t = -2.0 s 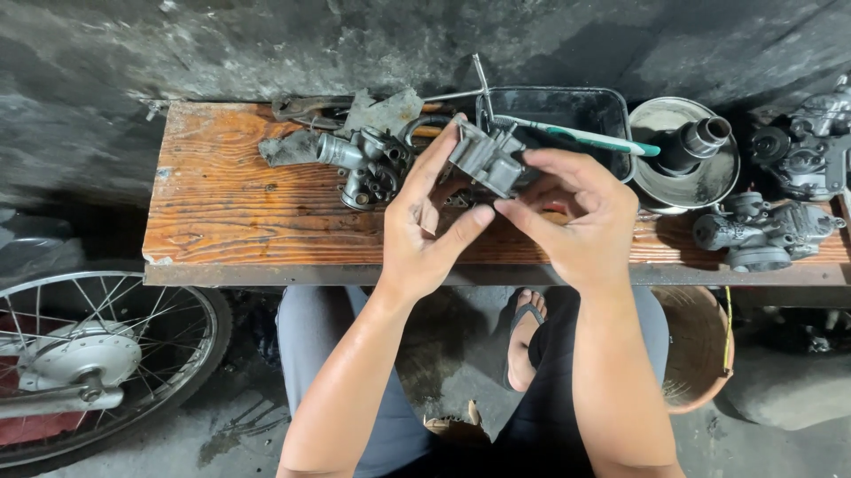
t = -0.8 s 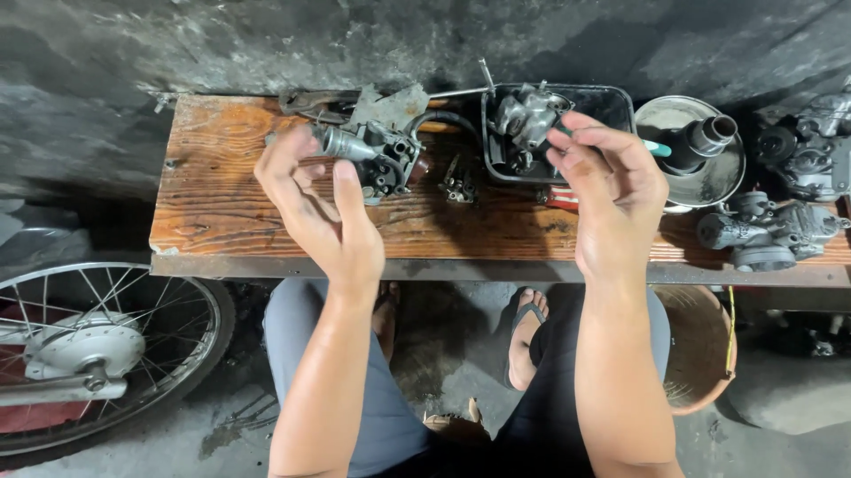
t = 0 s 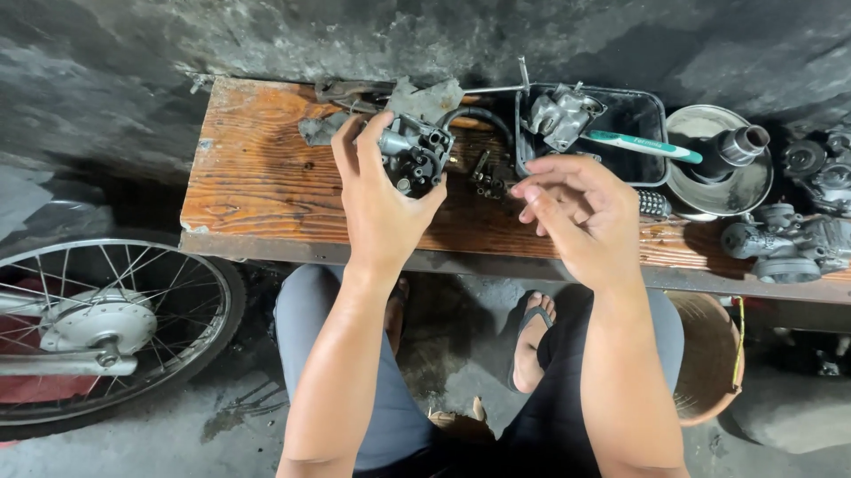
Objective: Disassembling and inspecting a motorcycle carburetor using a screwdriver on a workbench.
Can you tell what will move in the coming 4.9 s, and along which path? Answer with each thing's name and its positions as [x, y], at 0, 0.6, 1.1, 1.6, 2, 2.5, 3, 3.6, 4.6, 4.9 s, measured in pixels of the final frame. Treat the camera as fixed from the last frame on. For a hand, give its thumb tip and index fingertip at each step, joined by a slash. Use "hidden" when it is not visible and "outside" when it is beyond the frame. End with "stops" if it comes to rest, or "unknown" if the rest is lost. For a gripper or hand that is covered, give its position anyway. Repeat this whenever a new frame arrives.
carburetor body with red float: [412, 153] [441, 157] [461, 171] [464, 168] [494, 156] [512, 148] [501, 161] [483, 153] [523, 143] [530, 145]
brass main jet: hidden hidden [409, 168] [411, 182] [552, 168] [568, 162] hidden hidden hidden hidden
left hand: [438, 181]/[389, 114] [432, 177]/[442, 111] [404, 133]/[496, 132] [414, 157]/[488, 116] [511, 203]/[437, 104] [529, 202]/[452, 97] [522, 227]/[450, 110] [521, 200]/[427, 111] [522, 192]/[470, 143] [529, 195]/[481, 133]
right hand: [528, 191]/[526, 170] [511, 200]/[512, 170] [544, 185]/[551, 153] [561, 180]/[556, 157] [540, 213]/[544, 140] [560, 172]/[540, 148] [534, 197]/[507, 201] [546, 188]/[547, 155] [557, 165]/[548, 154] [559, 159]/[551, 159]

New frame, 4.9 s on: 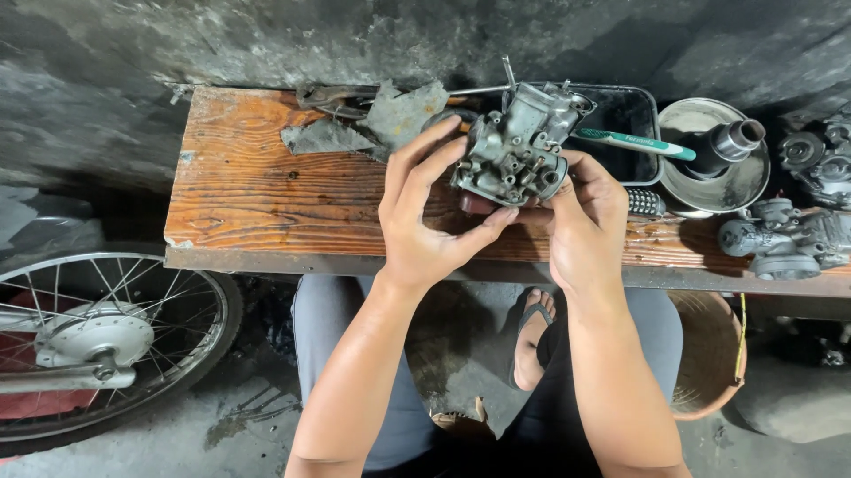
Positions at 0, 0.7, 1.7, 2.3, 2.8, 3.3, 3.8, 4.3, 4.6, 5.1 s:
carburetor body with red float: [515, 151] [513, 151] [501, 146] [494, 145] [487, 141] [481, 153] [437, 150] [438, 169] stops
brass main jet: hidden hidden hidden hidden hidden hidden hidden [480, 206] [470, 197] [493, 195]
left hand: [515, 203]/[462, 142] [509, 205]/[473, 158] [496, 203]/[445, 139] [493, 203]/[436, 139] [487, 198]/[429, 132] [513, 206]/[427, 114] [406, 188]/[450, 142] [426, 189]/[476, 148] [401, 177]/[464, 153] [466, 202]/[432, 141]
right hand: [547, 163]/[539, 163] [564, 175]/[531, 137] [534, 198]/[542, 129] [535, 199]/[539, 131] [534, 202]/[538, 130] [522, 213]/[525, 139] [527, 220]/[522, 162] [466, 234]/[499, 169] [458, 234]/[489, 171] [503, 197]/[501, 201]

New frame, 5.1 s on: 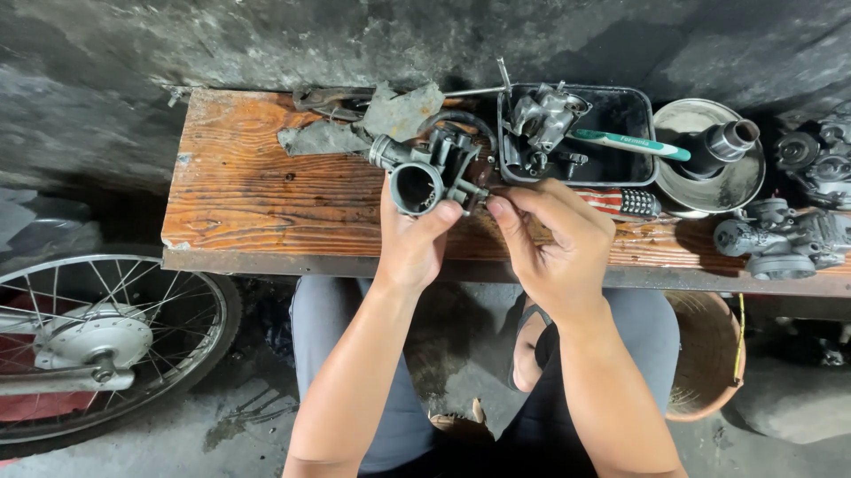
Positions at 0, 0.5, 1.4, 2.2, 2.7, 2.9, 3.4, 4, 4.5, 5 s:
carburetor body with red float: [428, 173] [429, 173] [431, 170] [431, 168] [430, 168] [429, 169] [429, 167] [402, 159] [400, 161] [443, 183]
left hand: [461, 203]/[428, 143] [468, 207]/[420, 147] [471, 206]/[422, 149] [473, 197]/[420, 138] [470, 197]/[420, 142] [470, 195]/[420, 141] [470, 195]/[421, 143] [387, 167]/[409, 137] [382, 166]/[407, 129] [474, 224]/[441, 142]
right hand: [498, 198]/[496, 202] [488, 198]/[492, 193] [498, 201]/[492, 197] [496, 193]/[487, 200] [494, 195]/[487, 192] [487, 200]/[490, 180] [490, 196]/[493, 183] [491, 189]/[493, 190] [489, 191]/[482, 180] [490, 206]/[491, 223]

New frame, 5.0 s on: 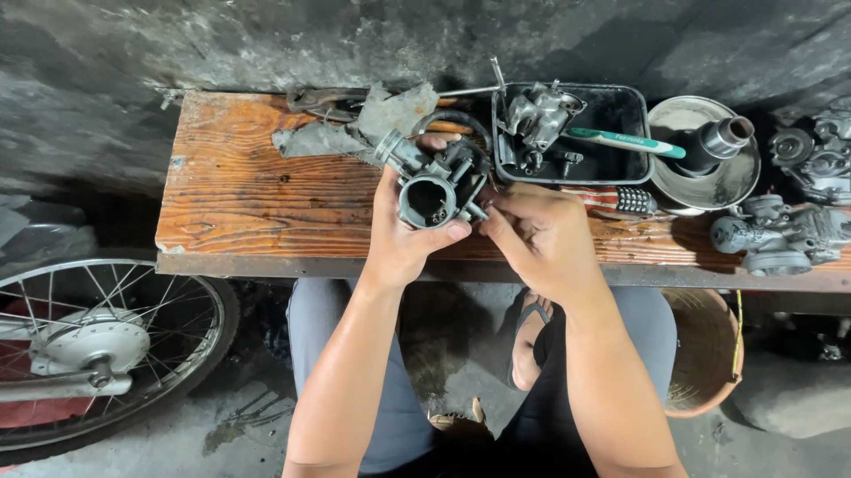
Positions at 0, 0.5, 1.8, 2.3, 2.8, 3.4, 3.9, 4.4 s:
carburetor body with red float: [436, 183] [427, 175] [425, 170] [426, 169] [419, 168] [409, 163] [406, 164] [434, 181]
left hand: [468, 225]/[434, 143] [463, 213]/[426, 145] [450, 207]/[419, 150] [450, 202]/[419, 143] [442, 203]/[415, 156] [427, 175]/[410, 130] [429, 174]/[404, 123] [472, 222]/[423, 145]
right hand: [484, 206]/[486, 223] [476, 205]/[478, 199] [479, 195]/[480, 187] [475, 193]/[482, 183] [475, 201]/[479, 187] [491, 194]/[495, 186] [476, 193]/[483, 174] [467, 221]/[486, 192]

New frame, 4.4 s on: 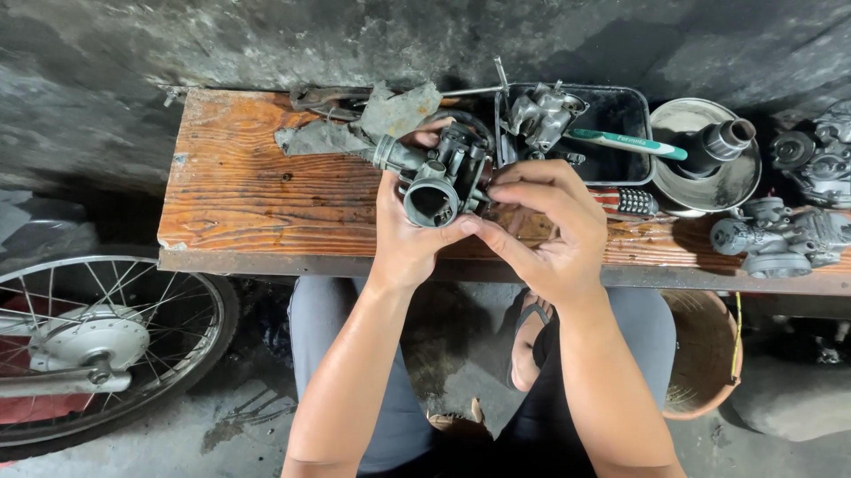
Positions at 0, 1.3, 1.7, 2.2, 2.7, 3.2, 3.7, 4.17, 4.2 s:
carburetor body with red float: [439, 179] [332, 154] [309, 167] [251, 172] [250, 177] [241, 179] [247, 184] [278, 163] [281, 163]
torn gray sandpaper sheet: [396, 110] [396, 110] [396, 110] [396, 110] [370, 104] [343, 47] [349, 58] [367, 80] [375, 84]
left hand: [477, 221]/[428, 143] [351, 170]/[310, 121] [324, 181]/[299, 135] [251, 173]/[235, 150] [252, 167]/[227, 154] [243, 179]/[222, 148] [252, 184]/[226, 167] [293, 166]/[276, 141] [296, 166]/[278, 141]
right hand: [471, 219]/[491, 190] [591, 228]/[574, 204] [591, 231]/[592, 214] [559, 215]/[559, 202] [372, 153]/[351, 122] [371, 58]/[359, 42] [376, 42]/[365, 29] [397, 89]/[387, 71] [406, 90]/[397, 70]

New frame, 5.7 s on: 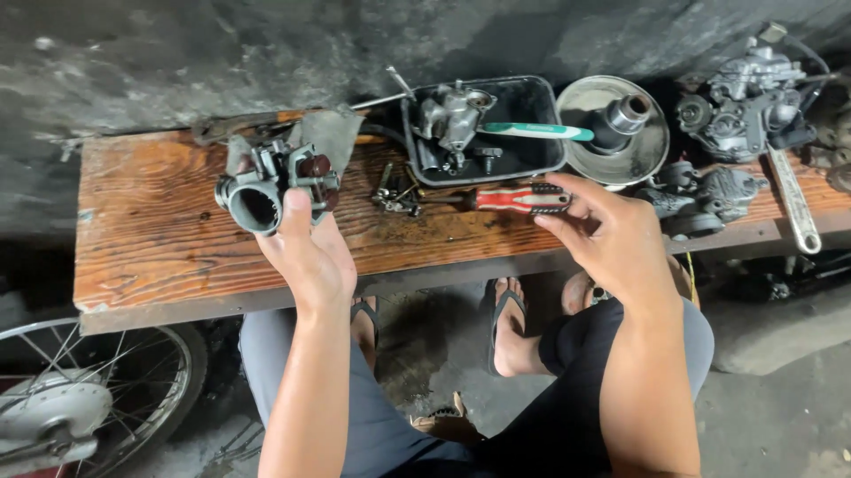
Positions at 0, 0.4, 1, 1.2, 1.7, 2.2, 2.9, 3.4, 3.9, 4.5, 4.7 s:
carburetor body with red float: [275, 185] [265, 187] [238, 186] [237, 187] [224, 188] [233, 184] [318, 213] [334, 216] [338, 219] stops
flag-pattern screwdriver: [508, 199] [486, 203] [531, 201] stops
thin metal needle: hidden hidden hidden hidden hidden [332, 159] [398, 211] [394, 242] stops
left hand: [294, 189]/[255, 155] [330, 193]/[220, 163] [284, 193]/[189, 170] [277, 190]/[199, 170] [258, 192]/[191, 176] [247, 191]/[209, 170] [343, 251]/[259, 132] [367, 253]/[267, 132] [367, 255]/[275, 131] [375, 257]/[297, 134] [371, 260]/[298, 133]
right hand: [545, 217]/[548, 182] [489, 220]/[487, 198] [374, 162]/[387, 168] [376, 141]/[389, 152] [358, 168]/[375, 151] [350, 156]/[343, 153] [421, 213]/[411, 203] [413, 243]/[404, 238] [415, 237]/[405, 245] [421, 219]/[400, 246] [419, 221]/[397, 243]

